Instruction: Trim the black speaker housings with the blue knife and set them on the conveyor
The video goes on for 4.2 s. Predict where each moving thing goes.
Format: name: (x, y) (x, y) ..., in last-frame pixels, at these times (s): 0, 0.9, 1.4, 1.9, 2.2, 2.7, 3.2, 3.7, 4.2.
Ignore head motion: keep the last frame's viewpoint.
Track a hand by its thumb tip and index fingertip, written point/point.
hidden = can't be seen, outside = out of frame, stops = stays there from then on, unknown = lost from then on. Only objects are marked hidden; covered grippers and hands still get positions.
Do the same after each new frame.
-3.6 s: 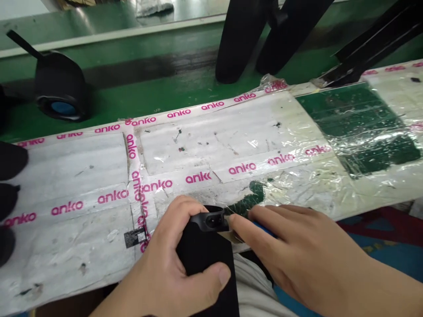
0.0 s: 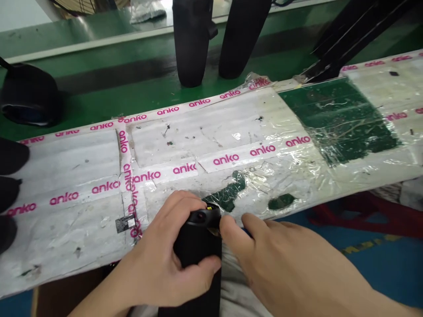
blue utility knife: (239, 232) (235, 229) (232, 229) (235, 230) (235, 228) (233, 224) (236, 227) (241, 232) (247, 254)
black speaker housing: (195, 255) (191, 261) (191, 255) (190, 253) (191, 251) (191, 246) (195, 246) (195, 261) (181, 270)
left hand: (206, 252)/(213, 211) (201, 246)/(203, 216) (201, 245)/(201, 217) (202, 244)/(203, 214) (202, 247)/(201, 221) (202, 242)/(200, 216) (204, 244)/(207, 219) (207, 245)/(207, 223) (188, 246)/(182, 205)
right hand: (254, 251)/(228, 234) (244, 238)/(217, 221) (243, 234)/(215, 221) (248, 243)/(216, 221) (248, 242)/(220, 229) (246, 236)/(214, 218) (253, 247)/(220, 226) (266, 255)/(236, 245) (225, 255)/(221, 230)

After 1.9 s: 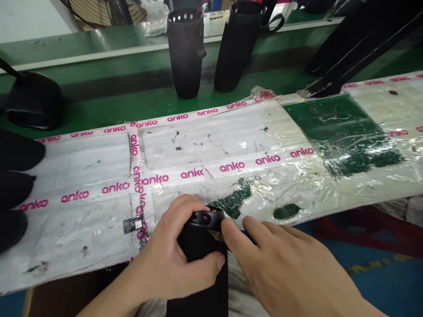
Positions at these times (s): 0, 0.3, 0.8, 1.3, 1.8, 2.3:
blue utility knife: (243, 236) (243, 234) (241, 230) (243, 233) (248, 238) (254, 262)
black speaker housing: (200, 255) (201, 254) (200, 249) (204, 250) (204, 264) (191, 272)
left hand: (210, 248)/(213, 218) (211, 251)/(212, 224) (211, 246)/(210, 220) (212, 249)/(216, 224) (216, 250)/(217, 228) (197, 249)/(192, 208)
right hand: (255, 251)/(224, 226) (255, 250)/(229, 234) (253, 243)/(222, 223) (260, 255)/(228, 231) (273, 264)/(244, 251) (232, 262)/(228, 236)

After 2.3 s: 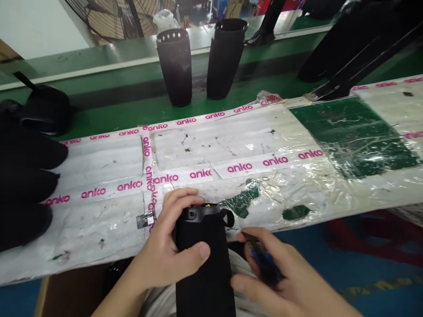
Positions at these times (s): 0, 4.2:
blue utility knife: (263, 259) (259, 243)
black speaker housing: (176, 69) (197, 245)
left hand: (208, 243)/(203, 204) (211, 245)/(181, 181)
right hand: (241, 259)/(237, 233) (259, 225)/(239, 216)

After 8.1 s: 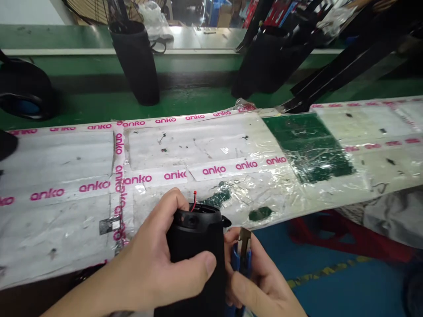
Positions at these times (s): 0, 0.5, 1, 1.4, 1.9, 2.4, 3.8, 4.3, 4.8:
blue utility knife: (241, 262) (216, 244) (212, 242) (211, 241) (211, 240) (210, 241) (238, 259) (243, 253) (247, 247)
black speaker housing: (197, 260) (179, 260) (183, 251) (183, 249) (183, 247) (184, 246) (195, 259) (184, 256) (211, 260)
left hand: (205, 249)/(187, 226) (185, 245)/(177, 226) (185, 247)/(181, 224) (185, 246)/(181, 223) (185, 244)/(181, 222) (184, 246)/(181, 224) (205, 254)/(200, 239) (192, 244)/(177, 227) (228, 252)/(210, 209)
right hand: (237, 265)/(223, 238) (232, 243)/(210, 228) (233, 239)/(210, 227) (229, 240)/(208, 229) (227, 238)/(207, 227) (232, 241)/(208, 227) (259, 267)/(233, 253) unknown

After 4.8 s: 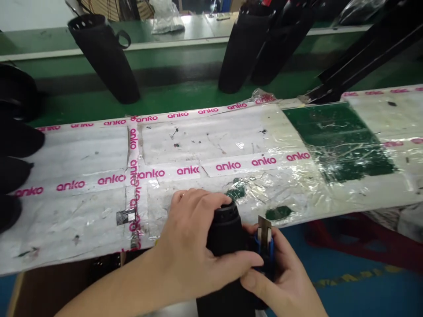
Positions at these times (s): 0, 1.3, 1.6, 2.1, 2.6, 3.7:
blue utility knife: (264, 247) (252, 257) (250, 250) (247, 250) (244, 249) hidden
black speaker housing: (227, 257) (216, 266) (217, 259) (216, 257) (215, 256) (208, 261)
left hand: (245, 250)/(226, 205) (220, 259)/(219, 233) (218, 256)/(220, 230) (218, 254)/(221, 230) (215, 254)/(219, 228) (221, 251)/(208, 221)
right hand: (240, 266)/(242, 229) (271, 267)/(249, 240) (268, 258)/(244, 233) unknown

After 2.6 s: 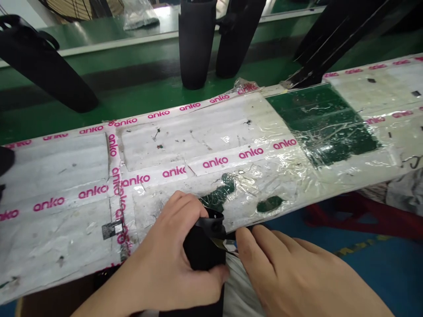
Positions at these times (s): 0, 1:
black speaker housing: (204, 262) (197, 269)
left hand: (205, 259)/(205, 233) (210, 256)/(195, 225)

